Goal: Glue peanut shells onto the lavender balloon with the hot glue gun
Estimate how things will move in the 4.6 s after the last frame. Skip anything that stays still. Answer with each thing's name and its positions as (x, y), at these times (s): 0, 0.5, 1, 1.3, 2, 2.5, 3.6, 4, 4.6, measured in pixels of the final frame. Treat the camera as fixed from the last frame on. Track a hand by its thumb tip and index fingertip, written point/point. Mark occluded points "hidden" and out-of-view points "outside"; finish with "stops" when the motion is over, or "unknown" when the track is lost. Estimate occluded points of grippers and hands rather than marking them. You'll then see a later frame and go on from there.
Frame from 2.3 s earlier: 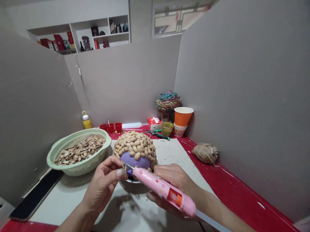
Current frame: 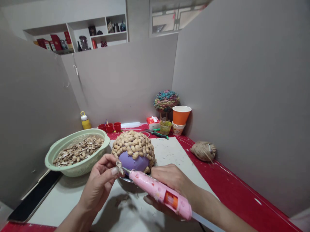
pink hot glue gun: (158, 191) (157, 192) (158, 193) (158, 194) (158, 196) stops
right hand: (147, 196)/(161, 194) (147, 197)/(160, 194) (146, 198)/(161, 195) (146, 200)/(161, 196) (146, 200)/(158, 196) (146, 202)/(162, 198) (147, 203)/(162, 199) (147, 199)/(161, 197) (147, 198)/(163, 198)

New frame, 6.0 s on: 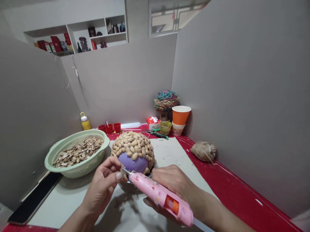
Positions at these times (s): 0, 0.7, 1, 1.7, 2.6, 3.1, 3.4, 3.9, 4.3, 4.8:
pink hot glue gun: (159, 195) (169, 151) (157, 131) (156, 139) (154, 142) (155, 143) stops
peanut shell piece: (124, 173) (107, 160) (114, 160) hidden hidden hidden hidden hidden hidden hidden
left hand: (124, 174)/(120, 167) (107, 162)/(102, 159) (112, 161)/(111, 163) (119, 157)/(122, 159) (119, 157)/(124, 156) (112, 160)/(114, 159) (112, 154)/(109, 144) (120, 156)/(112, 138) (121, 156)/(115, 141) (115, 153)/(116, 141)
right hand: (147, 195)/(161, 195) (156, 154)/(157, 159) (146, 137)/(150, 138) (149, 143)/(148, 141) (147, 145)/(145, 142) (146, 146)/(143, 138) (145, 146)/(143, 140) stops

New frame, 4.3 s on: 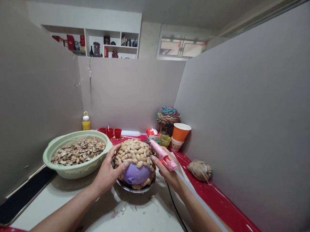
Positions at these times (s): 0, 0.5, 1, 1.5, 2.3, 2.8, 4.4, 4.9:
pink hot glue gun: (162, 155) (163, 155) (163, 155) (163, 155) (163, 154) (163, 154) (166, 153) (176, 145)
left hand: (127, 162)/(122, 145) (122, 157)/(122, 146) (123, 160)/(122, 145) (125, 161)/(123, 145) (124, 161)/(123, 146) (125, 162)/(122, 146) (115, 149)/(118, 144) (103, 145)/(97, 138)
right hand: (152, 156)/(150, 149) (153, 155)/(150, 150) (153, 155)/(150, 147) (153, 155)/(150, 148) (153, 155)/(151, 143) (153, 155)/(152, 142) (157, 152)/(153, 149) (166, 144)/(163, 147)

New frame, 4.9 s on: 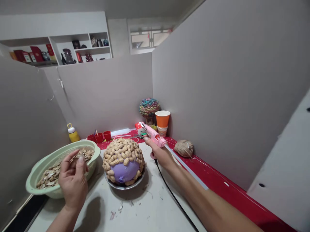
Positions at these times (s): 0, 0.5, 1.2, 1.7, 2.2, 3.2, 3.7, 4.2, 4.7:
pink hot glue gun: (155, 135) (147, 138) (146, 139) (146, 140) (147, 140) (146, 142) (152, 139) (158, 136) (155, 139)
left hand: (83, 157)/(77, 151) (105, 159)/(95, 146) (109, 159)/(103, 149) (115, 165)/(99, 147) (116, 166)/(101, 148) (106, 161)/(104, 149) (97, 162)/(97, 149) (46, 166)/(37, 163) (62, 161)/(63, 160)
right hand: (145, 137)/(145, 140) (140, 141)/(143, 146) (139, 143)/(141, 148) unknown

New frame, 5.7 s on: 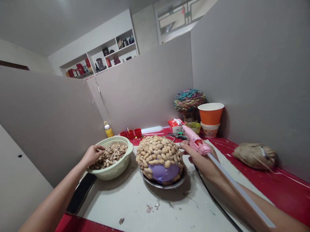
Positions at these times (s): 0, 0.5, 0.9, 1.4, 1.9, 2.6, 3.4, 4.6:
left hand: (106, 151)/(106, 149) (116, 149)/(116, 146) (110, 151)/(110, 148) (113, 154)/(109, 164) (103, 148)/(103, 155) (100, 142)/(101, 144) (108, 156)/(108, 155) (110, 159)/(110, 155)

